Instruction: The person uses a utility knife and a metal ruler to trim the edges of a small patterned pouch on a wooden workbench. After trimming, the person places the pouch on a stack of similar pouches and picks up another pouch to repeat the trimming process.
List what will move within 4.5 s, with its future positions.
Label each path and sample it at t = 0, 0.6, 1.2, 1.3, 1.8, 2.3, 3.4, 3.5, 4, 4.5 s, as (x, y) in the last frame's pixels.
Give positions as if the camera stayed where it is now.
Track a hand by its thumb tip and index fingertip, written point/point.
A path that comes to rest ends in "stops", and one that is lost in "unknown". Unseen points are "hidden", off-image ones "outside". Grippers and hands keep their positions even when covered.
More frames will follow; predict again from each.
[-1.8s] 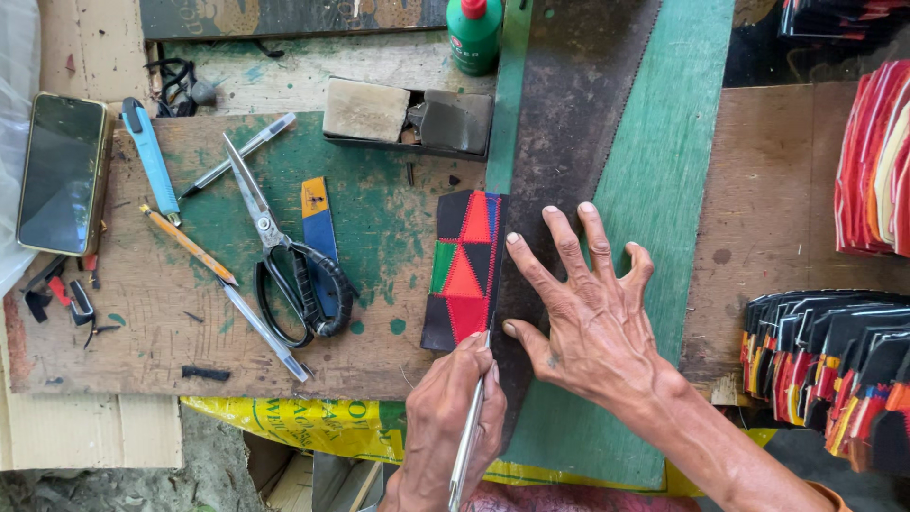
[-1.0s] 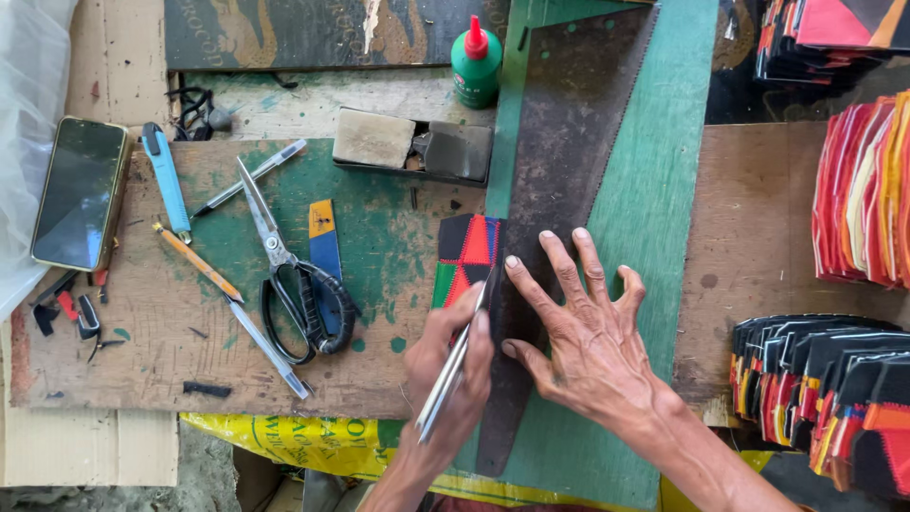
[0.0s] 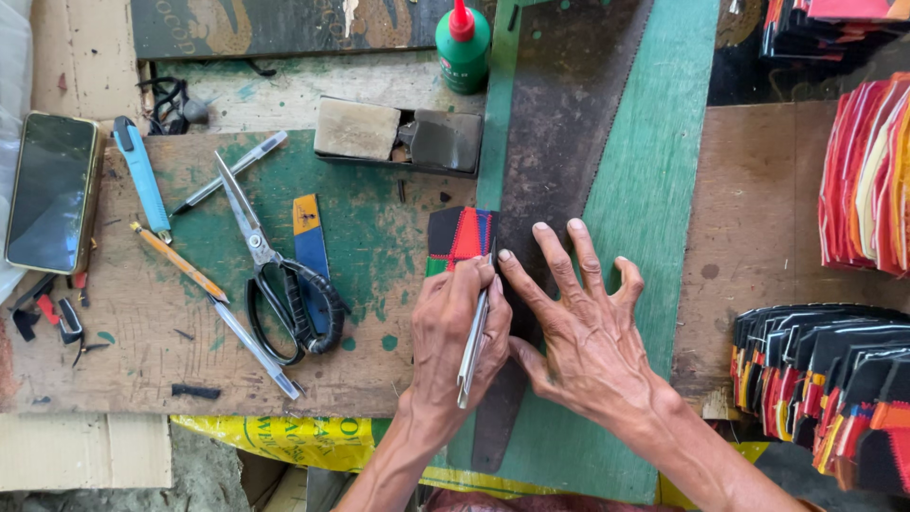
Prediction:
silver utility knife: (473, 341) (470, 358) (460, 453) (459, 456) (470, 485) (478, 465) (476, 471) stops
left hand: (497, 289)/(491, 277) (496, 310)/(488, 292) (481, 397)/(476, 374) (480, 399)/(476, 379) (484, 436)/(466, 401) (512, 432)/(476, 404) (514, 437)/(479, 409) stops
right hand: (513, 345)/(506, 258) (513, 345)/(505, 260) (508, 346)/(504, 258) (508, 346)/(504, 260) (504, 335)/(504, 261) (513, 316)/(515, 257) stops

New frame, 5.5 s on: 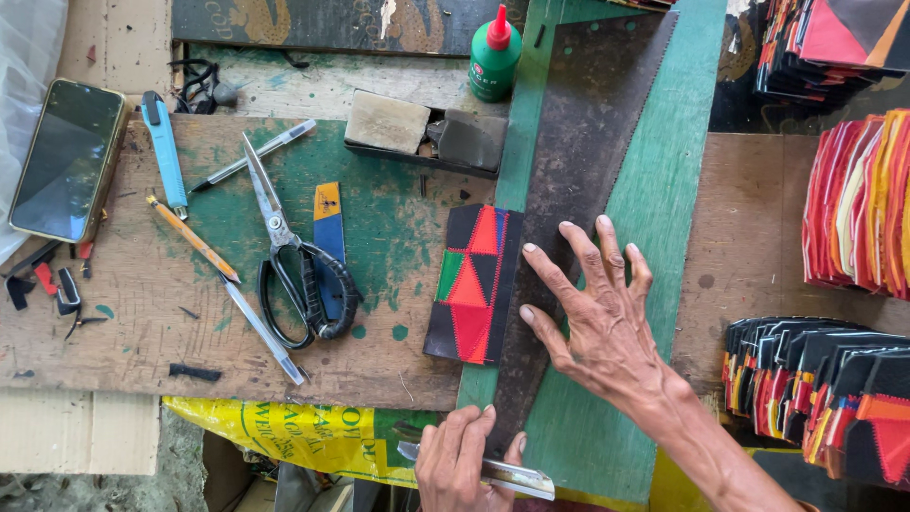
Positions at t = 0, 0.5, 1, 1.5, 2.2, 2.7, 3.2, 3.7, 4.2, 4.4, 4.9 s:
silver utility knife: (481, 468) (480, 467) (481, 463) (453, 476) (467, 330) (477, 322) (484, 322) (488, 319) (498, 318) (494, 383) (480, 435)
left hand: (518, 438)/(488, 412) (519, 437)/(488, 410) (516, 436)/(485, 404) (490, 441)/(474, 412) (502, 284)/(499, 262) (509, 270)/(502, 250) (512, 275)/(508, 253) (517, 269)/(511, 250) (524, 274)/(518, 263) (516, 321)/(513, 302) (504, 369)/(502, 352)
right hand: (529, 316)/(529, 251) (523, 335)/(529, 251) stops

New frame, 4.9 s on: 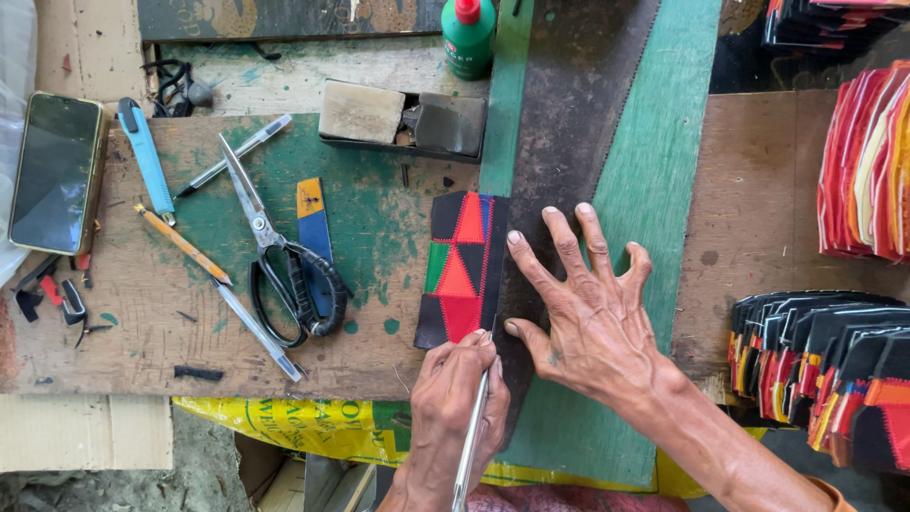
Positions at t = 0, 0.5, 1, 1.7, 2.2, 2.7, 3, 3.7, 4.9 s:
silver utility knife: (471, 434) (444, 340) (466, 317) (481, 307) (483, 342) (472, 432) (470, 430) (467, 318) (483, 319)
left hand: (495, 366)/(491, 348) (478, 294)/(472, 268) (497, 265)/(488, 242) (508, 258)/(499, 254) (505, 290)/(499, 279) (494, 368)/(490, 354) (492, 368)/(487, 352) (495, 264)/(486, 242) (509, 260)/(500, 248)

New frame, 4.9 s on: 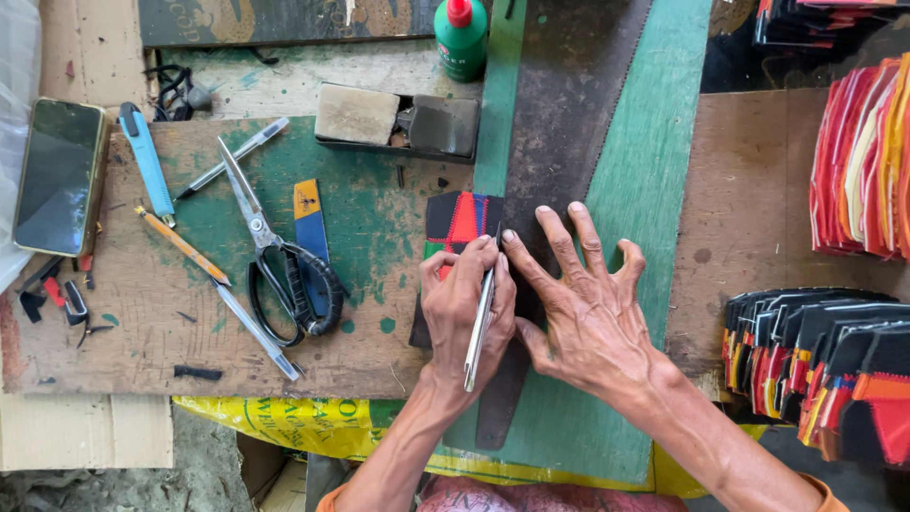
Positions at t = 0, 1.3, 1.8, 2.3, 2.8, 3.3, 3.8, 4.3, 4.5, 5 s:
silver utility knife: (481, 320) (470, 425) (427, 449) (362, 426) (363, 408) (416, 390) (444, 380) (457, 385) stops
dark metal saw blade: (549, 171) (549, 171) (550, 174) (589, 179) stops
patchwork pouch with red triangles: (458, 238) (458, 238) (458, 238) (458, 268) (508, 307) (504, 321) (512, 329) stops
left hand: (507, 261)/(498, 250) (491, 363)/(485, 347) (457, 378)/(447, 356) (378, 389)/(379, 358) (389, 364)/(381, 334) (441, 346)/(437, 315) (467, 335)/(461, 308) (476, 337)/(470, 308) stops
right hand: (521, 327)/(511, 236) (512, 327)/(511, 236) (518, 241)/(503, 187) (477, 264)/(491, 170) (564, 389)/(571, 380) (522, 276)/(538, 245) (533, 279)/(517, 261) stops

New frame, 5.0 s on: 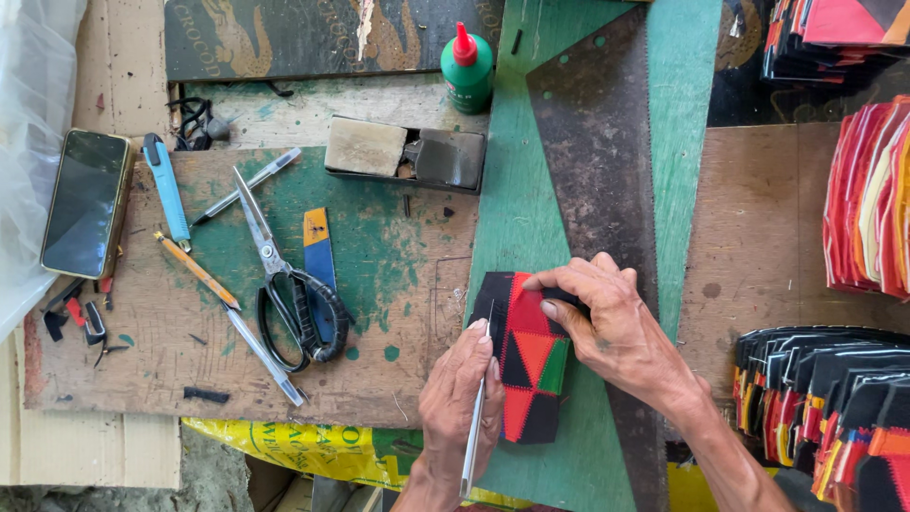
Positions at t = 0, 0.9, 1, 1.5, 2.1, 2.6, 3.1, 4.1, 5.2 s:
silver utility knife: (475, 417) (482, 410) (475, 414) (460, 428) (470, 414) (474, 415) (477, 415) (450, 440) (473, 420)

